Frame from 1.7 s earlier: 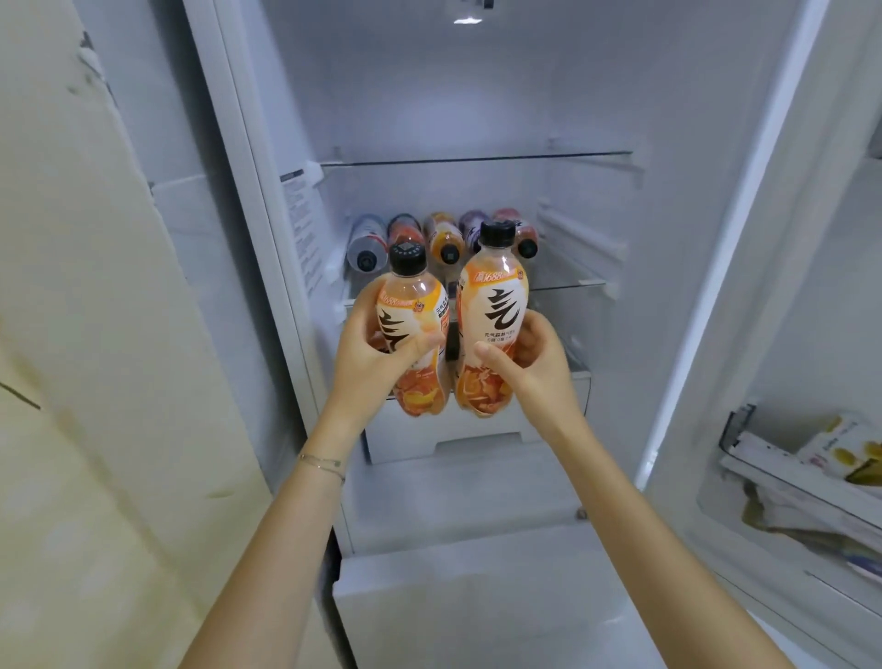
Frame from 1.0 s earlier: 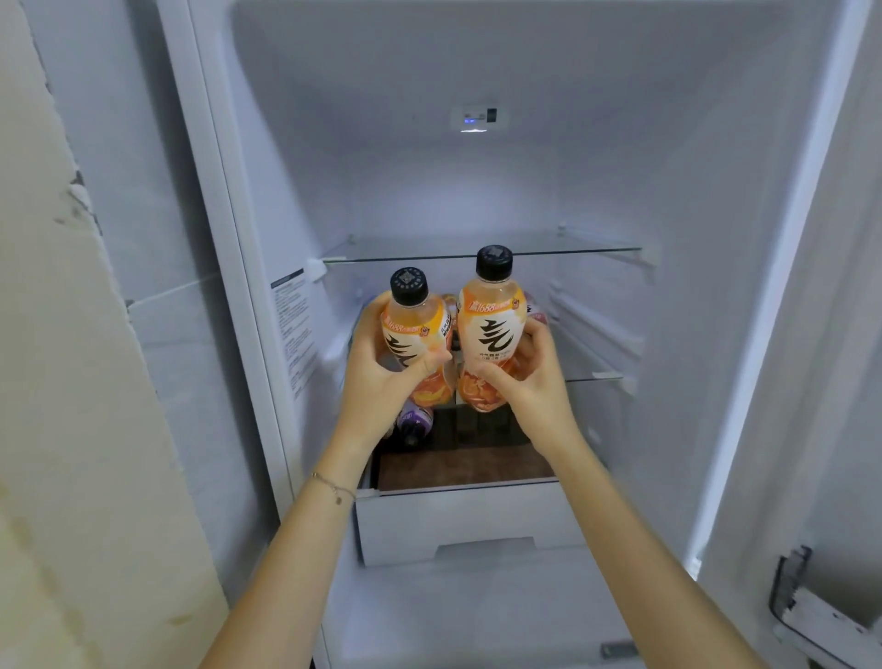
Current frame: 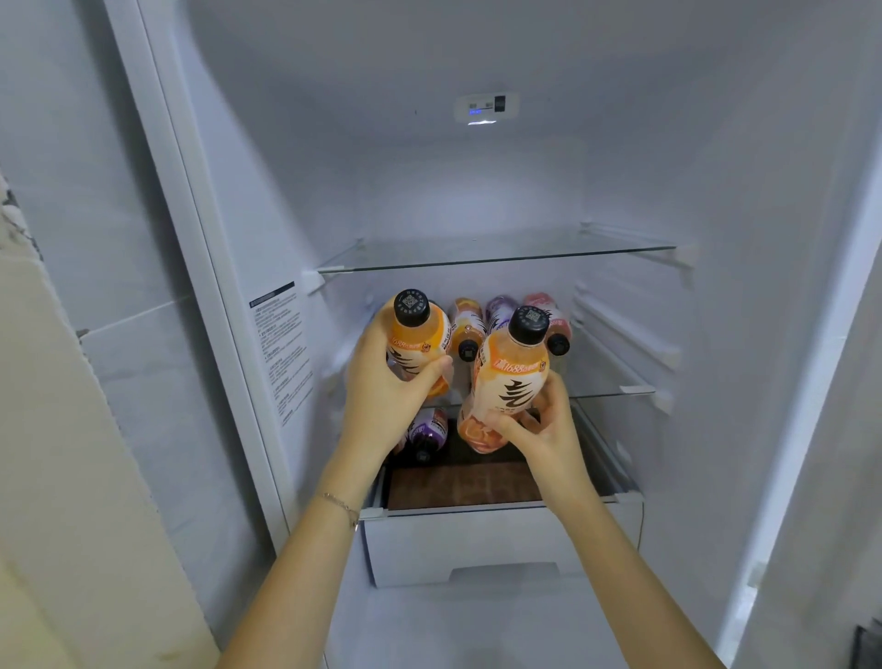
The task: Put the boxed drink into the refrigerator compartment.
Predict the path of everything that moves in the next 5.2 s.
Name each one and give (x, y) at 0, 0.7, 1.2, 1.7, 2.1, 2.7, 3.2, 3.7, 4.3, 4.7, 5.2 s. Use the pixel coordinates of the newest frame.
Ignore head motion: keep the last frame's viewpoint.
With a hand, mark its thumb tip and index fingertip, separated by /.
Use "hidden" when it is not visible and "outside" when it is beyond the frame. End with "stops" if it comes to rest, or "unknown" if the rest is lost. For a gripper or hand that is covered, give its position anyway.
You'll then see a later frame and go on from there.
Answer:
orange drink bottle with black cap: (418, 343) (444, 365) (454, 389) (430, 340) (412, 315) (414, 304) stops
orange drink bottle with black cap: (507, 382) (503, 400) (516, 417) (519, 413) (523, 406) (515, 409) (508, 411) (507, 414) (507, 397) (484, 334) (479, 329)
left hand: (449, 357)/(412, 304) (461, 349)/(457, 328) (486, 411)/(472, 358) (465, 362)/(449, 315) (440, 330)/(429, 293) (433, 311)/(415, 279) (434, 321)/(411, 291) (434, 330)/(408, 299) (476, 344)/(490, 339) (474, 320)/(478, 300) (481, 332)/(473, 295)
right hand: (483, 418)/(515, 367) (482, 431)/(513, 381) (498, 448)/(521, 397) (501, 445)/(527, 396) (508, 437)/(535, 388) (498, 437)/(523, 393) (491, 440)/(514, 395) (489, 443)/(514, 400) (485, 434)/(515, 378) (472, 373)/(495, 319) (470, 374)/(490, 301)

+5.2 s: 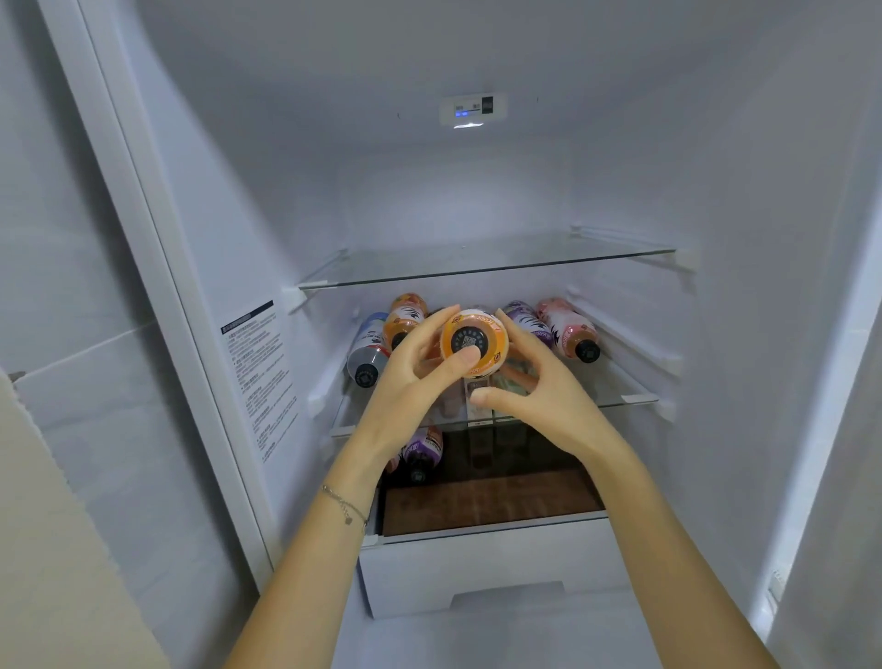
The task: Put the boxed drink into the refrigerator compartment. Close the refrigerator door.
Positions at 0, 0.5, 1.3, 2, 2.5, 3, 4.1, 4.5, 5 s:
orange drink bottle with black cap: (474, 343) (472, 325) (465, 308) stops
white refrigerator door: (841, 524) (841, 524) (841, 524) (841, 524) (841, 524) (841, 524) (841, 524) (841, 524) outside
left hand: (479, 349)/(467, 308) (469, 332)/(464, 291) (469, 323)/(454, 293) (449, 368)/(430, 325) (464, 462)/(438, 402) outside/(553, 626) unknown
right hand: (467, 394)/(485, 314) (477, 348)/(479, 306) (468, 330)/(474, 295) (490, 365)/(511, 320) (503, 473)/(527, 401) outside/(710, 631) unknown

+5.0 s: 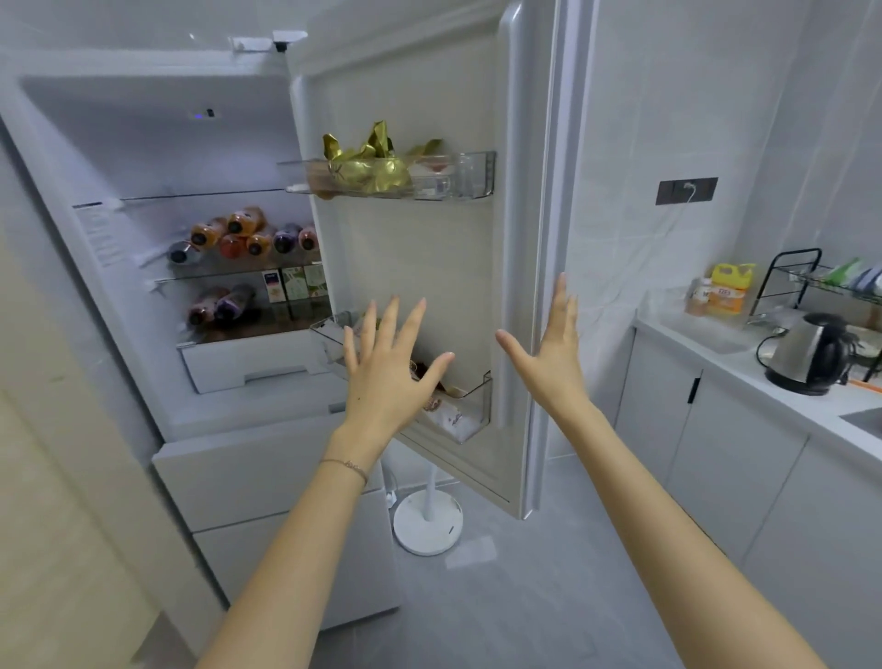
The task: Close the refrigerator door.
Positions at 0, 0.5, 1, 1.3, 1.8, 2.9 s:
white refrigerator door: (434, 248) (419, 270) (284, 283) (255, 266) (240, 240) (295, 248)
left hand: (447, 349)/(418, 298) (451, 353)/(407, 290) (250, 386)/(159, 329) (83, 386)/(24, 334) (114, 359)/(12, 303) (160, 328)/(116, 270)
right hand: (498, 329)/(562, 274) (506, 336)/(505, 313) (273, 379)/(270, 324) (166, 391)/(187, 318) (149, 356)/(156, 292) (195, 326)/(183, 275)

